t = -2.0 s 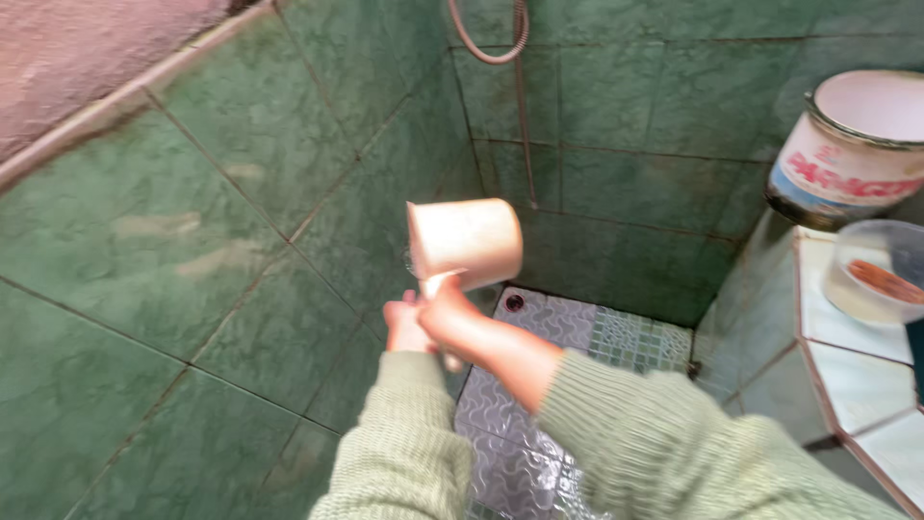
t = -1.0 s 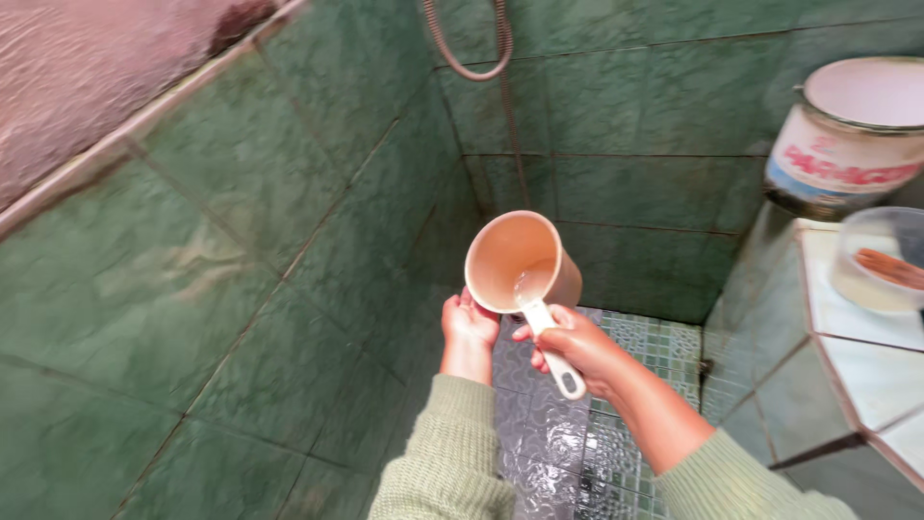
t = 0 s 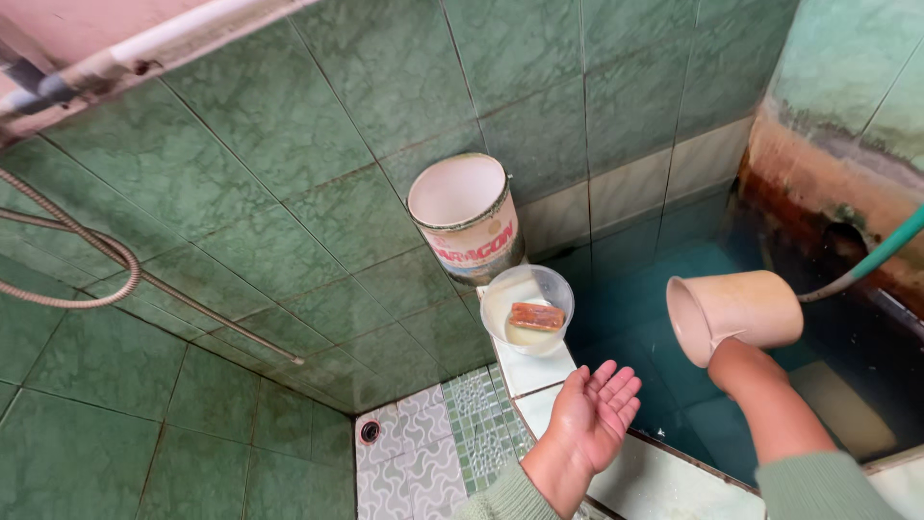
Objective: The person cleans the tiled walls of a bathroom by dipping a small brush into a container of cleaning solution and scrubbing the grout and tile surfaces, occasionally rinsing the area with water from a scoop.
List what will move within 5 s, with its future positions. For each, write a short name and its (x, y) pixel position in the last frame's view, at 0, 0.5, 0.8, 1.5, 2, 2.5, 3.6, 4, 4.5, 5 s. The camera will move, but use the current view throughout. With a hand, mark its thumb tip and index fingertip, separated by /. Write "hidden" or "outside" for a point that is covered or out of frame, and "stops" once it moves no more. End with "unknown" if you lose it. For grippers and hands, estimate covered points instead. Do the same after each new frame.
peach plastic water scoop: (733, 315) (661, 344) (645, 299) (595, 356) (568, 405) (568, 405) outside outside outside outside
left hand: (584, 368)/(616, 360) (564, 369)/(590, 361) (558, 369)/(586, 360) (516, 377)/(532, 366) (508, 390)/(528, 374) (484, 399)/(486, 383) outside outside outside outside
right hand: (715, 363)/(724, 356) (673, 382)/(682, 383) (655, 347)/(661, 347) (643, 417)/(652, 415) (546, 386)/(545, 383) (511, 430)/(499, 419) outside outside outside outside

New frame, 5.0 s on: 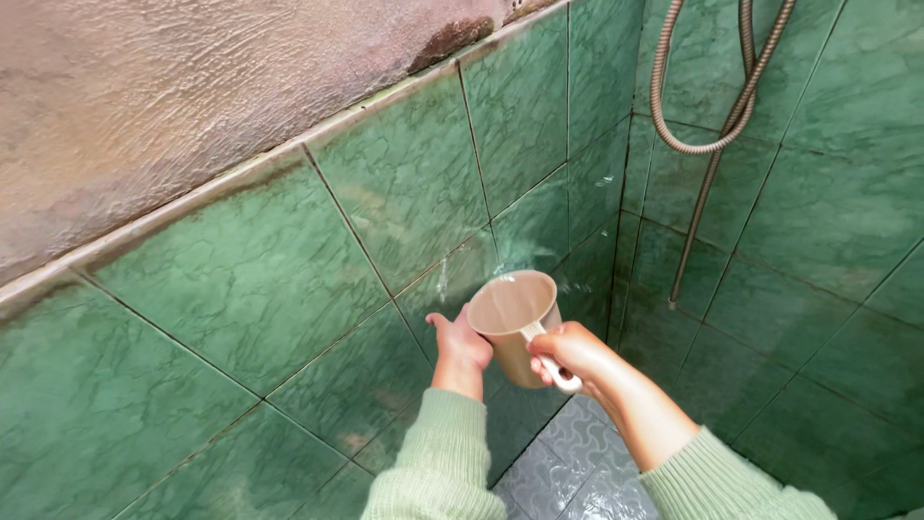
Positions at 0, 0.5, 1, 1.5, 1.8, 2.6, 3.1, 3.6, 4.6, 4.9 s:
peach plastic water scoop: (517, 321) (480, 365) (405, 419) (408, 473) (393, 464) (344, 408) (421, 516) (444, 385) (583, 433) (703, 485)
left hand: (427, 314)/(485, 295) (388, 374)/(448, 344) (282, 453)/(337, 400) outside/(337, 472) outside/(309, 456) (216, 459)/(263, 403) outside/(341, 487) (345, 412)/(384, 376) (483, 376)/(525, 376) (590, 389)/(637, 400)
right hand: (531, 348)/(532, 360) (488, 374)/(484, 380) (433, 424)/(436, 437) (420, 457)/(416, 471) (414, 456)/(411, 466) (371, 404)/(368, 415) (419, 476)/(416, 489) (465, 404)/(459, 417) (594, 464)/(583, 474) outside

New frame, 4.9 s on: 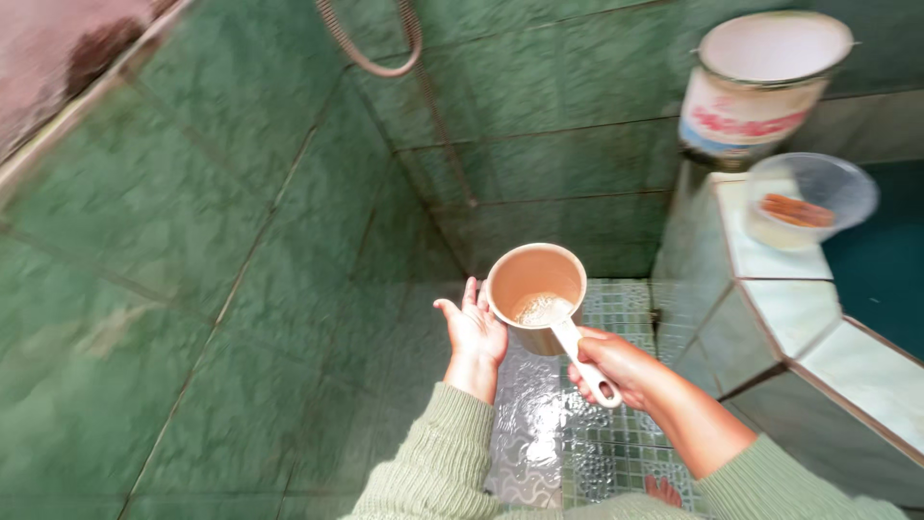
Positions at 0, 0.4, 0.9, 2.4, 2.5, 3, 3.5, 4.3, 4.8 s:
peach plastic water scoop: (537, 295) (716, 281) (901, 289) (909, 268) (885, 272) (825, 287) (835, 314) stops
clear round plastic container: (806, 201) (806, 201) (806, 201) (806, 201) (806, 201) (806, 201) (806, 201) (704, 204) (588, 194)
small wooden scrub brush: (797, 211) (797, 211) (797, 211) (797, 211) (797, 211) (797, 211) (797, 211) (705, 216) (583, 200)
left hand: (432, 298)/(475, 273) (574, 260)/(623, 253) (742, 237)/(798, 246) (708, 251)/(760, 264) (703, 249)/(753, 262) (701, 249)/(751, 270) (734, 250)/(726, 262) (661, 263)/(662, 265) (581, 238)/(589, 245)
right hand: (580, 357)/(558, 337) (759, 371)/(732, 348) outside/(896, 355) (907, 354)/(910, 335) (892, 359)/(888, 340) (867, 378)/(871, 349) (807, 333)/(786, 315) (819, 320)/(817, 333) (599, 239)/(607, 238)

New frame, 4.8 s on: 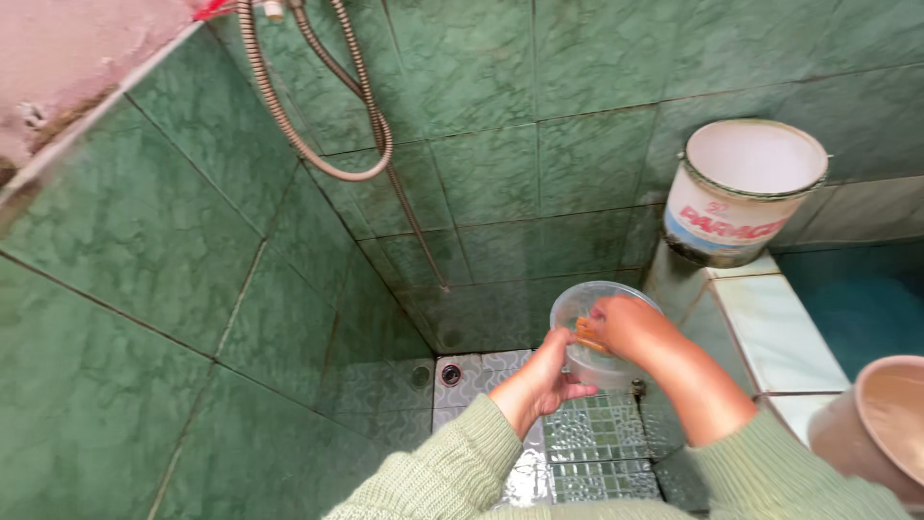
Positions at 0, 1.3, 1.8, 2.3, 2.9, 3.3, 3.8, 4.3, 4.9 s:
clear round plastic container: (602, 334) (520, 182) (497, 181) (498, 176) (510, 183) (519, 192) (512, 184) (488, 187) (511, 192)
small wooden scrub brush: (592, 334) (512, 32) (519, 39) (509, 15) (619, 44) (500, 53) (602, 41) (480, 53) (484, 17)
left hand: (572, 334)/(580, 335) (490, 230)/(514, 244) (474, 232)/(498, 245) (471, 228)/(496, 239) (480, 241)/(503, 253) (488, 252)/(514, 264) (479, 241)/(501, 255) (463, 244)/(491, 257) (488, 249)/(514, 264)
right hand: (593, 333)/(601, 329) (535, 125)/(514, 108) (560, 130)/(529, 119) (543, 109)/(512, 99) (640, 133)/(613, 121) (510, 156)/(481, 140) (604, 135)/(578, 118) (505, 156)/(479, 145) (519, 145)/(499, 128)

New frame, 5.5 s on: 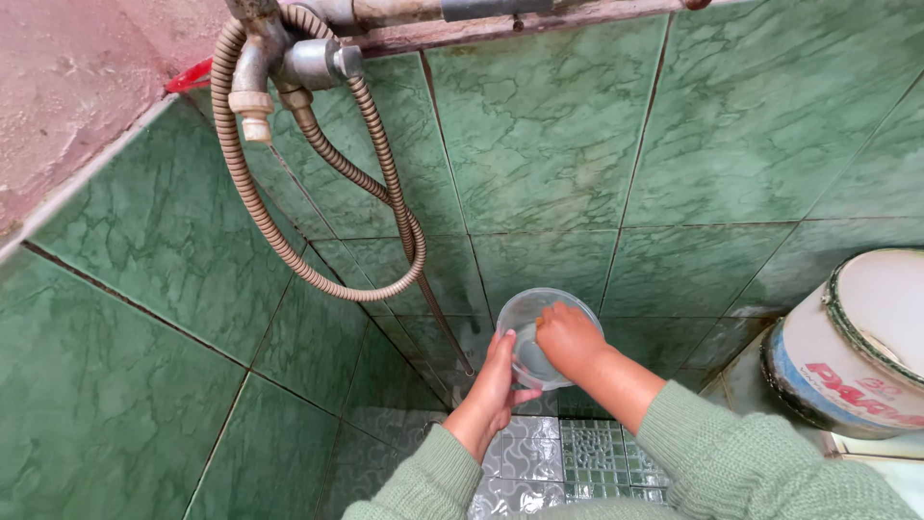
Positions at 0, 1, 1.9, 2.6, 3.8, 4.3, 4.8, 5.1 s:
clear round plastic container: (546, 337) (516, 345) (491, 343) (553, 333) (553, 337) (553, 330) (567, 327) (579, 323)
small wooden scrub brush: hidden (605, 274) (498, 212) (638, 245) (714, 257) (687, 296) (579, 308) (595, 318)
left hand: (509, 331)/(510, 326) (474, 343)/(495, 351) (449, 344)/(463, 358) (511, 321)/(521, 338) (516, 321)/(522, 342) (511, 319)/(520, 338) (536, 314)/(538, 318) (546, 312)/(540, 306)
right hand: (550, 341)/(550, 333) (619, 291)/(590, 276) (505, 240)/(489, 226) (626, 264)/(652, 241) (683, 266)/(722, 250) (669, 286)/(688, 290) (585, 325)/(574, 300) (591, 335)/(588, 332)

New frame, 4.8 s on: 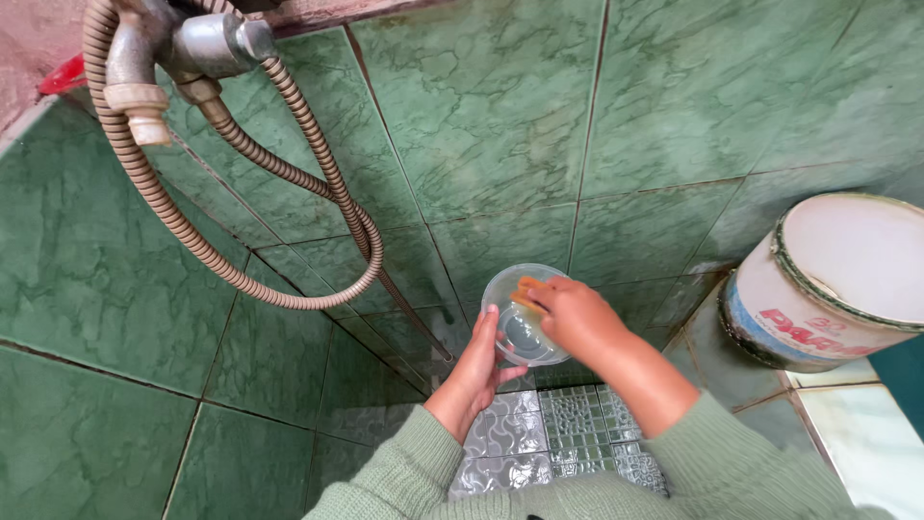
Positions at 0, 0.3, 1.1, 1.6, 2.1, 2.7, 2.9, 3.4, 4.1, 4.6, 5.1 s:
clear round plastic container: (528, 315) (538, 312) (529, 315) (526, 317) (517, 311) (507, 314) (507, 309) (496, 320) (499, 312) stops
small wooden scrub brush: (536, 298) (556, 303) (625, 160) (594, 185) (598, 98) (546, 183) (548, 230) (461, 247) (451, 238) (589, 218) (552, 230)
left hand: (492, 308)/(499, 307) (501, 307)/(497, 296) (485, 314)/(485, 315) (482, 318)/(484, 323) (471, 315)/(484, 329) (458, 319)/(471, 329) (458, 317)/(482, 318) stops
right hand: (544, 315)/(530, 289) (553, 321)/(550, 318) (626, 188)/(612, 151) (601, 210)/(581, 190) (609, 126)/(602, 90) (567, 207)/(564, 166) (572, 244)/(544, 220) (481, 265)/(450, 243) (473, 257)/(443, 236) (609, 231)/(574, 213) (586, 247)/(547, 229)

